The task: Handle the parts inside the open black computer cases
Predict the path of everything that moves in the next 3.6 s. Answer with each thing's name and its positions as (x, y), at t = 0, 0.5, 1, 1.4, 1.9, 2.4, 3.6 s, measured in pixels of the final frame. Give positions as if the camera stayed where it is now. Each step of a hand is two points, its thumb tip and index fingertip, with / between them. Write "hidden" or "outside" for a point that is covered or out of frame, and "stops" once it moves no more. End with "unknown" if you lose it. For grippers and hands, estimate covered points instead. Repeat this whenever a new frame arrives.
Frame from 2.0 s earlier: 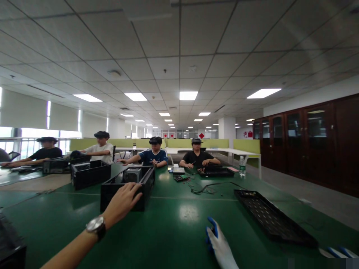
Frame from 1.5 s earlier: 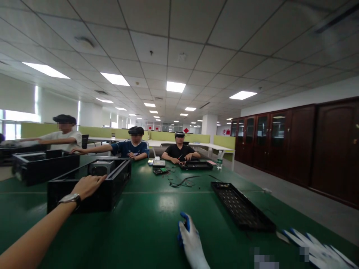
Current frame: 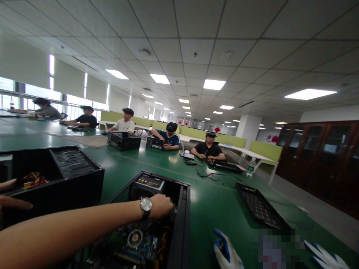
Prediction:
black CPU cooling fan: hidden hidden hidden (147, 212) (148, 213) hidden (132, 200)
left hand: (168, 212)/(167, 213) (164, 200)/(162, 200) unknown

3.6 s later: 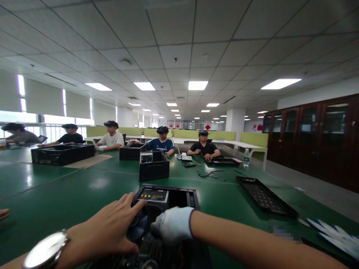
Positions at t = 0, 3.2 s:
open black computer case: (154, 165) (160, 245)
left hand: (131, 252)/(143, 201) outside/(166, 264)
right hand: (160, 245)/(156, 238) (213, 223)/(212, 221)

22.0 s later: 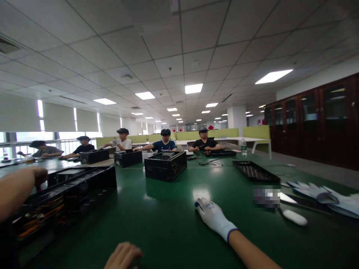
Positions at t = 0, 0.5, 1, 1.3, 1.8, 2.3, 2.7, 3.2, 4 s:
open black computer case: (166, 165) (170, 163) (169, 164) (164, 176) (147, 207) (147, 207) (147, 207) (147, 207) (133, 209)
right hand: (204, 211)/(196, 206) (209, 226)/(200, 219) (204, 217)/(198, 212) (210, 213)/(205, 209) (216, 199)/(215, 197) (169, 187)/(166, 178) (158, 194)/(158, 189) (148, 186)/(152, 183) (159, 171)/(155, 174)

